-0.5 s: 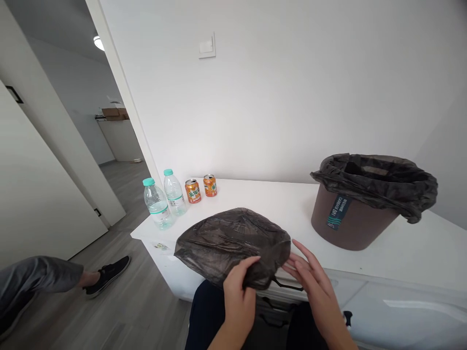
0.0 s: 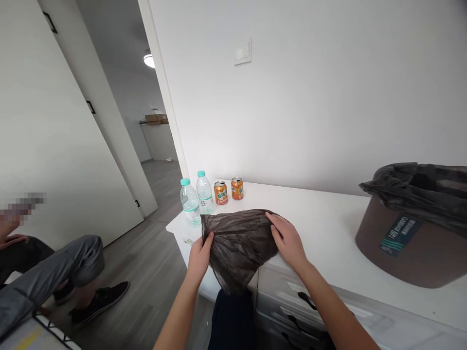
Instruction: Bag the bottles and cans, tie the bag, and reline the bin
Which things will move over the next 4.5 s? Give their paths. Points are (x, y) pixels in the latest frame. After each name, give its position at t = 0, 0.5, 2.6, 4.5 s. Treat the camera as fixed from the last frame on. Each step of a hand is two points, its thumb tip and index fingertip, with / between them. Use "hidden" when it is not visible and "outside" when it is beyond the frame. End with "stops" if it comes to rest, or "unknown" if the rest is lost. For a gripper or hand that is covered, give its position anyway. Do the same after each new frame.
black plastic trash bag: (239, 245) (244, 246) (280, 226) (253, 226)
left hand: (213, 231)/(217, 234) (226, 234)/(225, 219) (258, 223)/(257, 214) (239, 210)/(241, 201)
right hand: (274, 228)/(265, 215) (266, 227)/(261, 218) (301, 228)/(305, 220) (263, 210)/(257, 205)

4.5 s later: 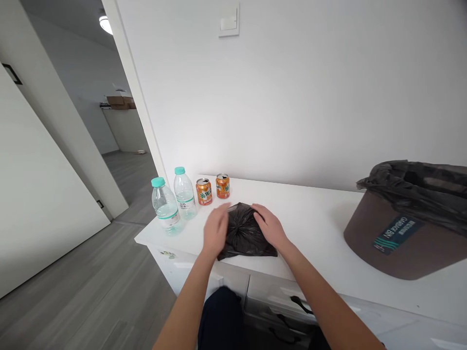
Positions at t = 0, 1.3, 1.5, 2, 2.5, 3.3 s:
black plastic trash bag: (244, 232) (247, 238) (250, 239) (247, 221) (251, 221) (243, 217)
left hand: (228, 215)/(229, 203) (235, 272)/(247, 255) (234, 261)/(247, 254) (235, 208)/(238, 207) (235, 205)/(237, 197) (247, 219)/(244, 210)
right hand: (254, 212)/(247, 206) (271, 282)/(263, 256) (283, 278)/(273, 268) (267, 213)/(263, 215) (266, 212)/(261, 203) (249, 218)/(248, 209)

